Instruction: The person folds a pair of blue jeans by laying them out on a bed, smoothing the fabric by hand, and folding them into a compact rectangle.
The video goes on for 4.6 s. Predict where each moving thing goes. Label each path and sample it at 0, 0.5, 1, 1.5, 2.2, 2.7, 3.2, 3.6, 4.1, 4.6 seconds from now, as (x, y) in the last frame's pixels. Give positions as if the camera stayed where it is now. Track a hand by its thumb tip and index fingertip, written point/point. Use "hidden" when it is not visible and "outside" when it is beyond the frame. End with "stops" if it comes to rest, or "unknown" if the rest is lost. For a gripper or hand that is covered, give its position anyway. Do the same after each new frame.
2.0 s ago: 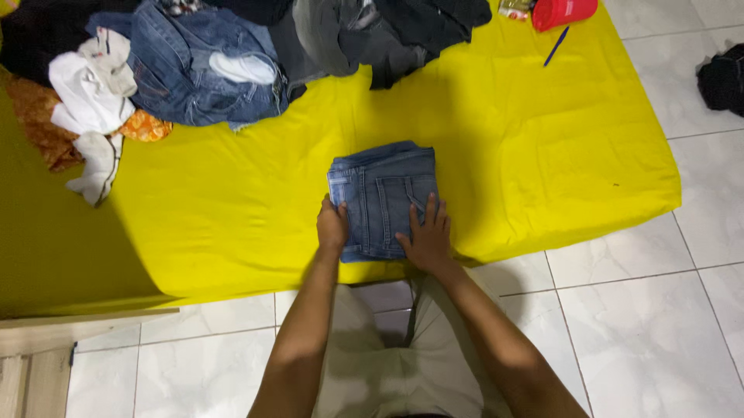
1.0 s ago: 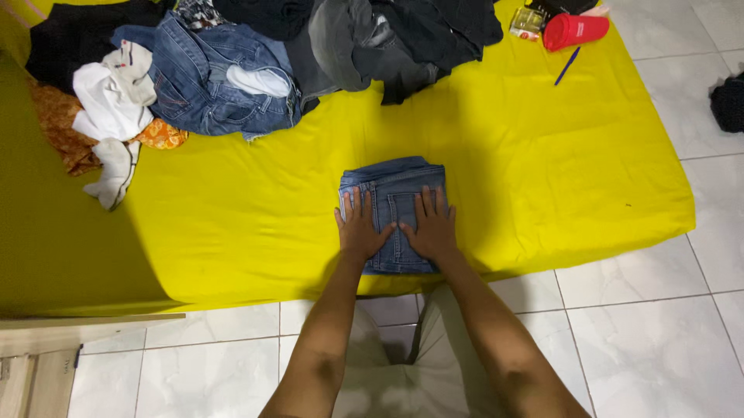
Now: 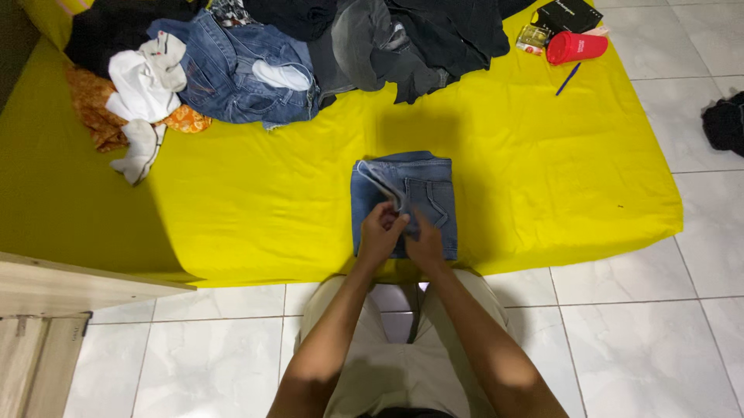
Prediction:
folded blue jeans: (405, 206) (448, 204) (454, 202) (453, 205) (451, 205) (448, 213) (442, 202) (405, 199) (412, 197) (404, 204)
left hand: (403, 217)/(396, 208) (407, 225)/(404, 207) (430, 215)/(427, 186) (409, 207)/(394, 177) (379, 191)/(357, 169) (457, 212)/(452, 179) (455, 215)/(445, 178) (432, 210)/(424, 180) (368, 208)/(368, 187) (380, 198)/(359, 187)
right hand: (403, 233)/(414, 208) (525, 222)/(527, 209) (443, 224)/(451, 205) (413, 196)/(424, 174) (421, 225)/(440, 193) (518, 245)/(515, 244) (484, 217)/(489, 203) (403, 251)/(402, 218) (418, 253)/(415, 228) (415, 195)/(427, 171)

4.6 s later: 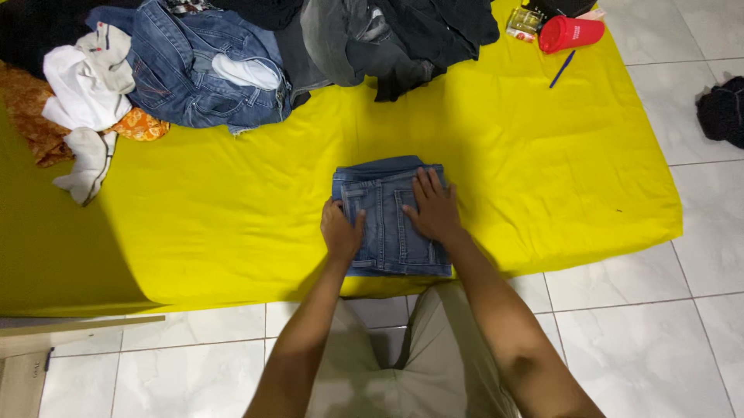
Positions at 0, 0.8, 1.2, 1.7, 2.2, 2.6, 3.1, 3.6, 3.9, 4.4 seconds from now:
folded blue jeans: (391, 217) (390, 211) (389, 217) (391, 210) (391, 213) (388, 218) (390, 210) (390, 220) (394, 240) (393, 249)
left hand: (364, 212)/(341, 200) (366, 217)/(350, 184) (390, 243)/(366, 199) (385, 237)/(352, 203) (394, 235)/(384, 198) (392, 238)/(382, 204) (365, 243)/(326, 228) (361, 263)/(335, 234) (352, 269)/(340, 232) (338, 291)/(353, 260)
right hand: (402, 208)/(415, 180) (405, 254)/(423, 222) (398, 241)/(420, 211) (412, 268)/(425, 238) (403, 218)/(418, 189) (406, 223)/(421, 192) (434, 250)/(450, 231) (435, 261)/(444, 236) (453, 281)/(454, 242) (456, 280)/(442, 257)

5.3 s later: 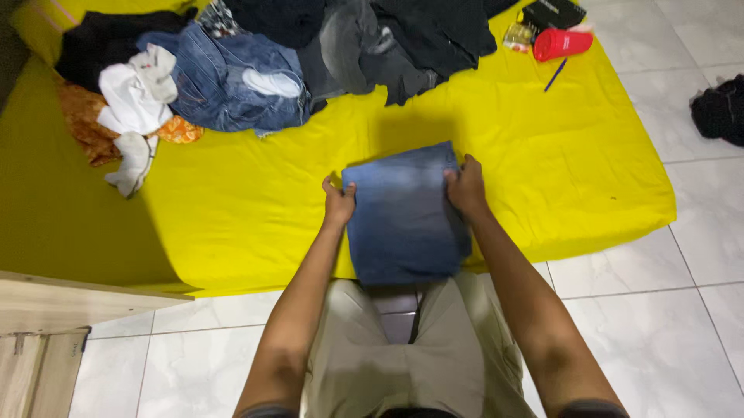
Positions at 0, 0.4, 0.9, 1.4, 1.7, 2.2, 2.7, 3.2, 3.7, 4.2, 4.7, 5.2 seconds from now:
folded blue jeans: (406, 214) (403, 208) (402, 208) (407, 213) (404, 144) (394, 171) (398, 191) (417, 313) (403, 306) (385, 343) outside hidden
left hand: (358, 185)/(331, 175) (393, 227)/(360, 192) (376, 210)/(357, 201) (369, 197)/(369, 198) (362, 157)/(363, 147) (351, 211)/(357, 202) (375, 207)/(364, 206) (381, 327)/(368, 311) (361, 333)/(336, 302) (311, 388)/(288, 357) unknown
right hand: (445, 174)/(465, 158) (405, 222)/(415, 193) (433, 222)/(451, 197) (434, 180)/(441, 171) (444, 148)/(445, 135) (448, 206)/(443, 193) (435, 199)/(437, 192) (463, 310)/(465, 292) (461, 308)/(463, 284) (456, 328)/(467, 293) outside/(621, 324) unknown

